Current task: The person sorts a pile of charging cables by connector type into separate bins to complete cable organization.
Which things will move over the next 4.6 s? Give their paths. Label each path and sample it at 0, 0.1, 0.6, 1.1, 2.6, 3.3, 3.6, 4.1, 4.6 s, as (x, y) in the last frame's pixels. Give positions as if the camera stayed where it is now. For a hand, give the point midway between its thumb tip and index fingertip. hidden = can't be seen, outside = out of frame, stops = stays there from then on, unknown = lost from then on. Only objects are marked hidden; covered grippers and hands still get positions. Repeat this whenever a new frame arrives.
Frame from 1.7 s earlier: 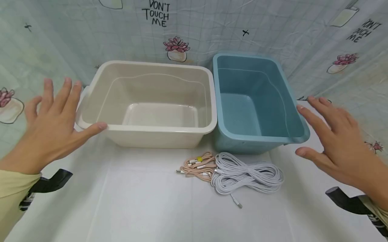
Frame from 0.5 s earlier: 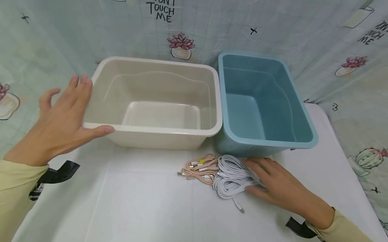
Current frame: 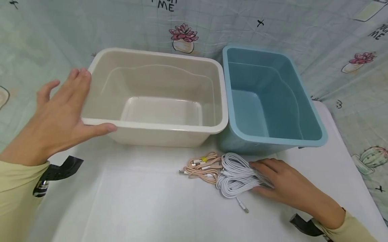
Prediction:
white coiled charging cable: (247, 171) (247, 171) (247, 171) (246, 170) (249, 167) (247, 172) (245, 179) (247, 167) (234, 144)
right hand: (249, 177) (249, 178) (251, 173) (246, 170) (249, 167) (241, 173) (240, 180) (242, 165) (228, 143)

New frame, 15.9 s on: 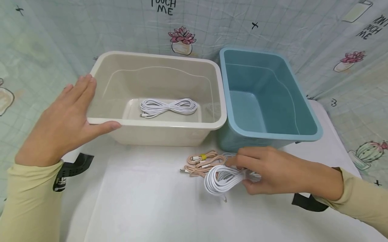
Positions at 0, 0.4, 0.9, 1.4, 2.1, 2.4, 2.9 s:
white coiled charging cable: (243, 175) (241, 166) (238, 147) (236, 122) (221, 95) (217, 81) (206, 61)
right hand: (235, 175) (234, 166) (231, 146) (232, 116) (220, 81) (216, 68) (202, 48)

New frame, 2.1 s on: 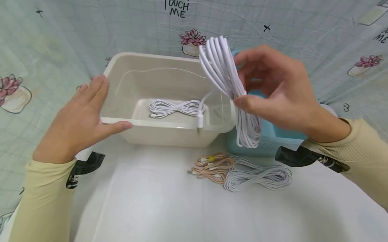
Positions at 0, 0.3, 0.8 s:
white coiled charging cable: (238, 95) (234, 82) (222, 62)
right hand: (235, 81) (231, 68) (216, 49)

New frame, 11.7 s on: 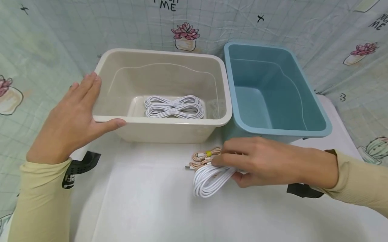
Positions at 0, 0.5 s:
white coiled charging cable: (232, 168) (228, 160)
right hand: (224, 171) (217, 161)

